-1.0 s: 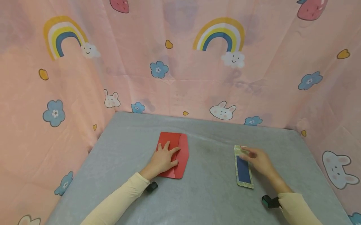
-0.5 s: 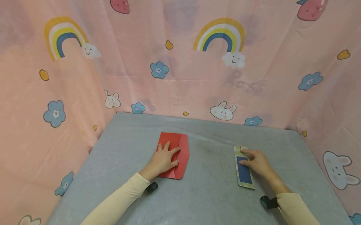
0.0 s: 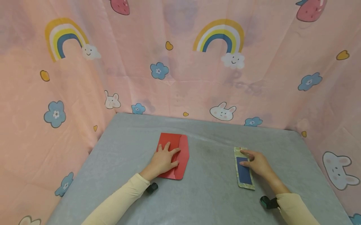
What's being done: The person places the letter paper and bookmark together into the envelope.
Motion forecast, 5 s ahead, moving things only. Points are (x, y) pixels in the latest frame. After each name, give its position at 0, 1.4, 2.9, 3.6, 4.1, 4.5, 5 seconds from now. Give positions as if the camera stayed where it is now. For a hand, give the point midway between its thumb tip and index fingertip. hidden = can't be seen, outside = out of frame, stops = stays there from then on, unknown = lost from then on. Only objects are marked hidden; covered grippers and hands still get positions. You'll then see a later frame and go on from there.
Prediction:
green patterned letter paper with blue bookmark: (244, 168) (237, 158) (216, 155) (203, 155) (198, 155) (193, 155) (189, 155)
right hand: (244, 157) (240, 143) (218, 143) (208, 144) (201, 145) (197, 146) (194, 146)

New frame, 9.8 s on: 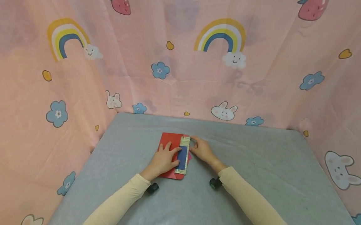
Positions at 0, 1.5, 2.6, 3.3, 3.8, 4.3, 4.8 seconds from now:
right hand: (195, 142) (194, 148) (192, 147) (191, 147) (189, 146) (188, 145) (185, 146)

